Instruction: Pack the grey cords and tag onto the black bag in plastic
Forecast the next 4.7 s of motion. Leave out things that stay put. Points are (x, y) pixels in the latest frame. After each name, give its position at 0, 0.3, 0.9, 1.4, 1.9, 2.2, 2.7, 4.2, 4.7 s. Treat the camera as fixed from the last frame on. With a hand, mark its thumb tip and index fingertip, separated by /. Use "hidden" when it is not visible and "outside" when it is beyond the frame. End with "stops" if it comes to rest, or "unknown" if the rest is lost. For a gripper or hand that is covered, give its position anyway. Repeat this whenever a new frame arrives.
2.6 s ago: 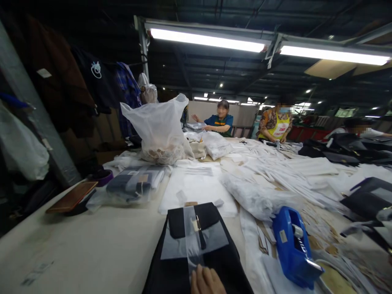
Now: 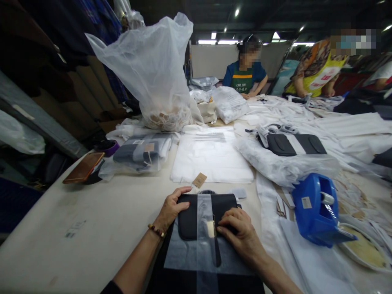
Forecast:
black bag with grey wrapped straps: (206, 243) (203, 243) (203, 235) (205, 237) (206, 231) (206, 227) (207, 229) (209, 235) (207, 232)
left hand: (188, 204)/(191, 190) (188, 202)/(192, 189) (200, 206)/(203, 194) (206, 206)/(216, 195) (205, 207)/(209, 208) (209, 208)/(210, 212) (210, 221)/(212, 205) (200, 218)/(209, 201) (200, 216)/(211, 210)
right hand: (219, 227)/(220, 227) (218, 227)/(218, 232) (219, 227)/(219, 231) (219, 227)/(219, 232) (218, 229)/(218, 232) (220, 228)/(219, 232) (223, 223)/(220, 220) (217, 202)/(216, 204) (233, 228)/(230, 213)

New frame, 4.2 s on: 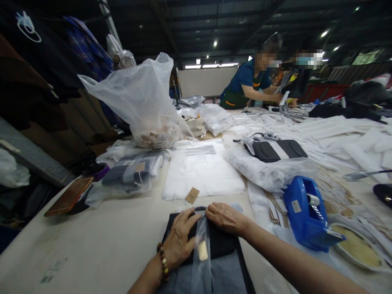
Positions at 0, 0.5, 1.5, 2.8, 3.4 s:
black bag with grey wrapped straps: (203, 255) (201, 252) (201, 245) (202, 248) (202, 282)
left hand: (194, 237)/(201, 216) (193, 234)/(203, 226) unknown
right hand: (209, 217)/(209, 219) (227, 243)/(222, 227) (243, 234)/(237, 222) (226, 225)/(218, 220) (225, 222)/(218, 215)

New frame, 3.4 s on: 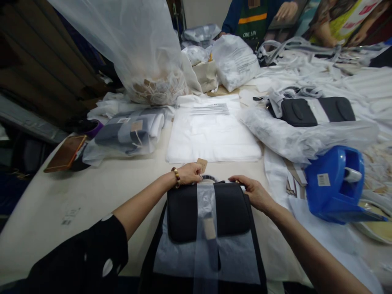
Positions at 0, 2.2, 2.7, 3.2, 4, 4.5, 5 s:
black bag with grey wrapped straps: (208, 238) (180, 217) (184, 218) (187, 216) stops
brown cardboard tag: (202, 165) (151, 226) (151, 226) (170, 220) (186, 198) (189, 179) (190, 170)
left hand: (203, 179)/(200, 178) (135, 228)/(127, 212) (157, 196)/(153, 182) (181, 175)/(184, 177) (178, 179)/(186, 168) (180, 169)/(185, 169) (184, 169)/(187, 171)

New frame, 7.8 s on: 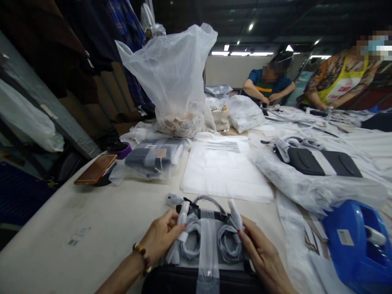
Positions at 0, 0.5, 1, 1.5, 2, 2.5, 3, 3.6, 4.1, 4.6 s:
black bag with grey wrapped straps: (207, 261) (207, 247) (213, 226) (197, 247) (207, 261) (208, 266) stops
white-wrapped charm on black strap: (173, 200) (173, 200) (173, 200) (173, 200) (184, 180) (203, 170) (211, 173) (215, 169) (218, 167) (222, 167)
left hand: (184, 221)/(181, 224) (191, 232)/(186, 229) (196, 216)/(195, 208) (182, 212)/(179, 219) (188, 183)/(186, 189) (208, 177)/(205, 182) (205, 186)/(202, 186) (207, 197)/(203, 197) (211, 187)/(211, 188) (215, 197)/(211, 198)
right hand: (243, 232)/(237, 220) (199, 216)/(198, 213) (188, 210)/(188, 207) (196, 200)/(200, 202) (226, 212)/(223, 206) (213, 209)/(214, 201) (199, 186)/(201, 189) (205, 180)/(207, 184) (208, 183)/(212, 184) (214, 180)/(217, 181)

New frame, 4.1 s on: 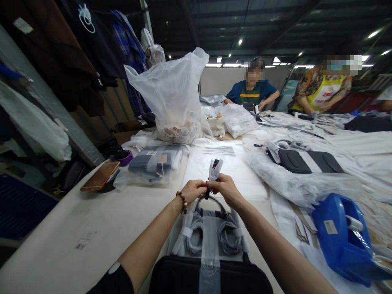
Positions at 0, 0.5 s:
left hand: (209, 187)/(210, 189) (213, 196)/(209, 198)

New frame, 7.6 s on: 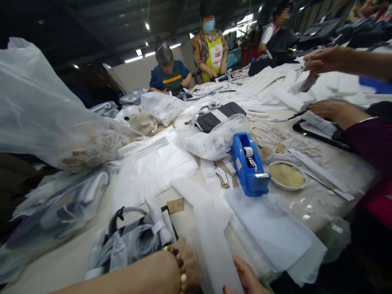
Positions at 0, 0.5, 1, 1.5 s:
black bag with grey wrapped straps: hidden hidden (129, 243) (115, 263)
white foam strip: hidden hidden (186, 251) (174, 270)

